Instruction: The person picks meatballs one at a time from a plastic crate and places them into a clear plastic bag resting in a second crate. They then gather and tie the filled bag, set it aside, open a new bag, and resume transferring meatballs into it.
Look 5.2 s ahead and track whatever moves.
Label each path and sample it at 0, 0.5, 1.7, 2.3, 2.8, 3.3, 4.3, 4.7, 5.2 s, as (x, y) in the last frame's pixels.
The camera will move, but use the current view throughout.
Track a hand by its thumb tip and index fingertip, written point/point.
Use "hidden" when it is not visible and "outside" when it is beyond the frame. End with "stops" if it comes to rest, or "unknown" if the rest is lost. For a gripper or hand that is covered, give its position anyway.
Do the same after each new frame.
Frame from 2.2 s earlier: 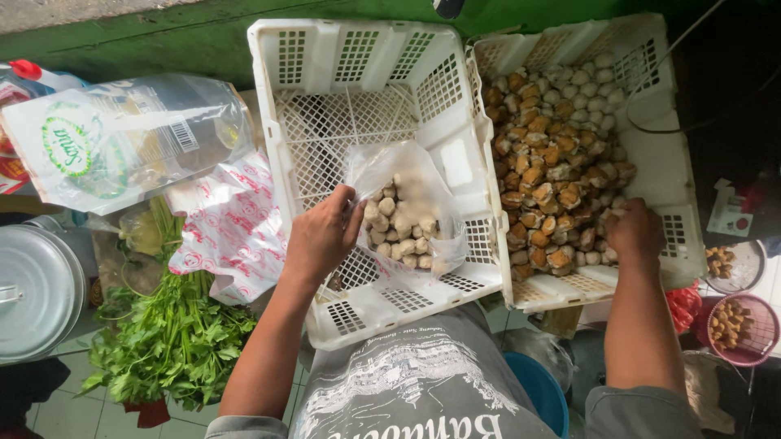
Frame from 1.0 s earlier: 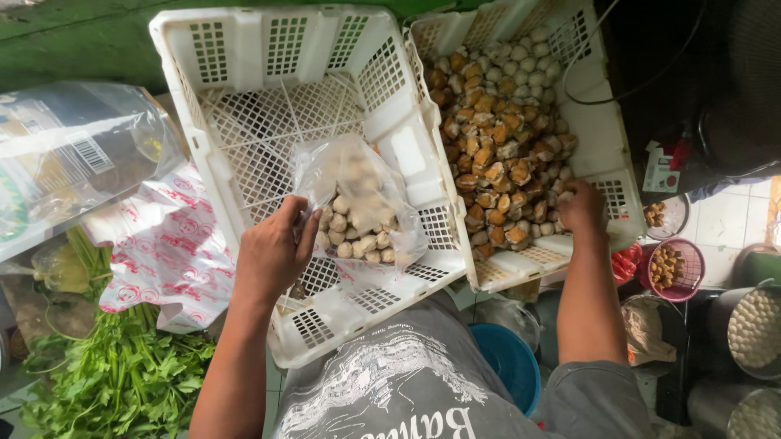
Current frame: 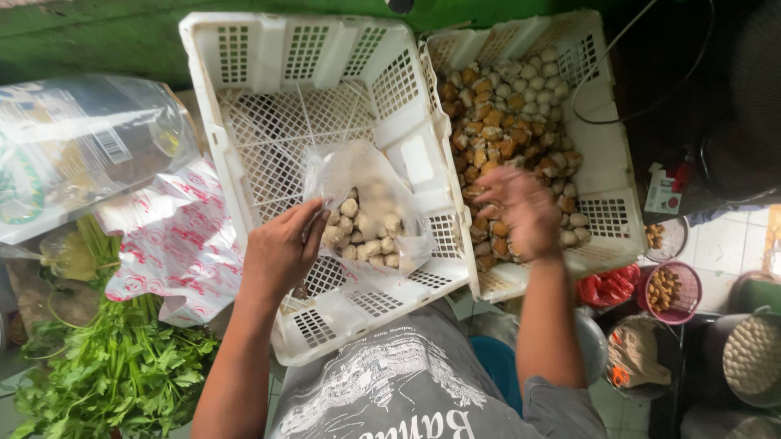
clear plastic bag of meatballs: (365, 211) (370, 210) (362, 204) (368, 213) (367, 213) (361, 214) (367, 213) (357, 196) (362, 210)
left hand: (324, 217)/(320, 203) (327, 217)/(321, 202) (333, 226)/(328, 207) (334, 225)/(330, 208) (337, 227)/(341, 206) (337, 227)/(338, 208) (338, 228)/(339, 208) (336, 228)/(335, 208) (339, 229)/(344, 206)
right hand: (520, 187)/(495, 183) (548, 191)/(578, 174) (378, 228)/(361, 217) (541, 207)/(560, 213) (499, 222)/(491, 215) (438, 227)/(425, 193) (517, 220)/(502, 216) (379, 221)/(358, 208) (524, 234)/(537, 227)

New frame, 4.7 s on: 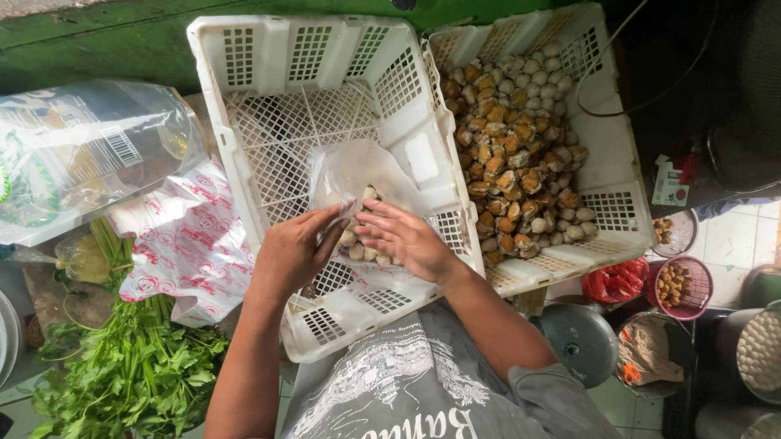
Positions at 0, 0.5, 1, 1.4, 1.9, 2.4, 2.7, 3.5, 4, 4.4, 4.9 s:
clear plastic bag of meatballs: (364, 193) (369, 206) (373, 205) (367, 201) (376, 207) (370, 209) (364, 203) (379, 209) (373, 211) (369, 212) (368, 203)
pale meatball: hidden hidden hidden hidden hidden (502, 225) (385, 238) hidden hidden hidden hidden
right hand: (386, 217)/(365, 206) (531, 229)/(543, 222) (484, 222)/(466, 232) (438, 221)/(413, 221) (486, 248)/(494, 237) (499, 222)/(504, 220) (393, 221)/(381, 232) (519, 242)/(531, 220) (517, 257)/(529, 228) (519, 251)/(537, 250) (386, 239)/(377, 228)

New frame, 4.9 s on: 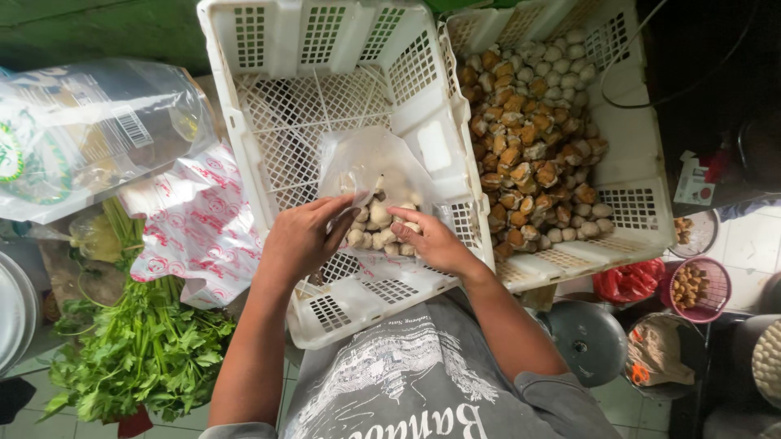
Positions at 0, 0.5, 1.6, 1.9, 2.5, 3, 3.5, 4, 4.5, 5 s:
pale meatball: hidden hidden (547, 243) (455, 236) hidden hidden hidden hidden hidden hidden
pale meatball: hidden hidden hidden hidden hidden hidden hidden (490, 233) (410, 230) hidden
right hand: (394, 228)/(386, 217) (442, 221)/(424, 207) (538, 250)/(547, 235) (458, 244)/(447, 240) (424, 230)/(402, 202) (581, 225)/(603, 212) (568, 232)/(590, 202) (486, 249)/(486, 232) (422, 223)/(400, 217) (482, 185)/(439, 191)

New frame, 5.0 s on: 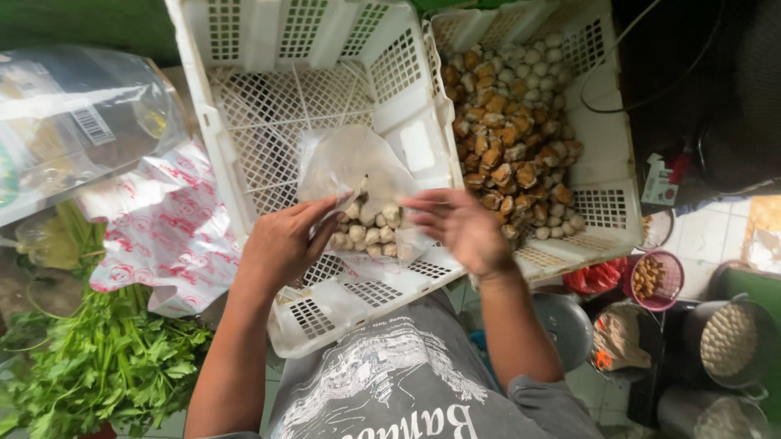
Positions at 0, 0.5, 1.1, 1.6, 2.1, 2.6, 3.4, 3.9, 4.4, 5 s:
right hand: (467, 189)/(424, 194) (526, 239)/(546, 231) (519, 218)/(536, 234) (523, 201)/(539, 220) (375, 206)/(360, 195) (524, 224)/(527, 229) (496, 212)/(489, 216) (492, 197)/(483, 204) (497, 254)/(510, 225) (503, 249)/(510, 238)

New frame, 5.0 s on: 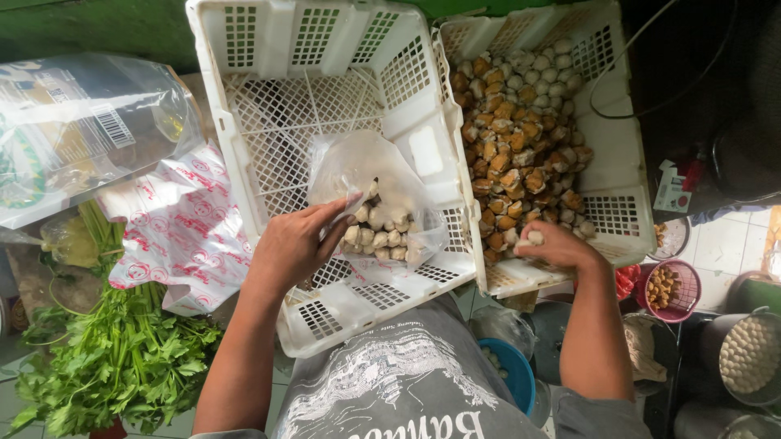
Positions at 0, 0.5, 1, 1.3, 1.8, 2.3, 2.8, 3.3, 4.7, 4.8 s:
clear plastic bag of meatballs: (375, 201) (373, 191) (367, 192) (374, 216) (363, 261) (337, 245) (284, 294) stops
empty Sania cooking oil pouch: (85, 134) (85, 134) (85, 134) (85, 134) (85, 134) (50, 123) outside (145, 86) (518, 145) (512, 151)
pale meatball: (533, 238) (375, 211) hidden hidden hidden hidden hidden hidden hidden hidden
left hand: (350, 221)/(358, 195) (348, 222)/(355, 196) (346, 221)/(347, 196) (348, 206)/(354, 192) (308, 224)/(325, 210) (72, 180)/(48, 194) outside (102, 233)/(80, 183) (356, 300)/(352, 294) (355, 303)/(351, 296)
right hand: (512, 255)/(519, 244) (383, 195)/(360, 201) (408, 192)/(395, 178) (416, 273)/(414, 245) (479, 212)/(472, 205) (450, 244)/(441, 225) (439, 247)/(432, 228) (432, 223)/(384, 111) (621, 229)/(619, 153) (612, 229)/(612, 150)

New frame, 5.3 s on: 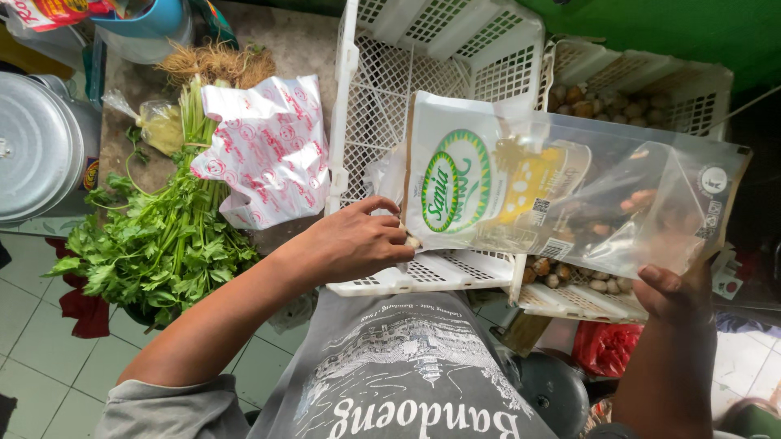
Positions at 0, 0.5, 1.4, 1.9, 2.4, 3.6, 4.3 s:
clear plastic bag of meatballs: (389, 195) (389, 195) (389, 195) (389, 195) (389, 195) (389, 195) (385, 161)
empty Sania cooking oil pouch: (571, 185) (568, 187) (568, 186) (569, 207) (542, 166) outside outside
left hand: (401, 261)/(398, 255) (397, 263)/(394, 261) (397, 275)/(393, 268) (393, 273)/(391, 266) (401, 274)/(400, 262) (413, 270)/(402, 234) (385, 241)/(391, 218)
right hand: (640, 269)/(672, 192) (627, 271)/(665, 189) (627, 266)/(666, 199) (613, 293)/(669, 208) (625, 248)/(612, 196) (479, 5)/(478, 7) (398, 119)/(387, 78)

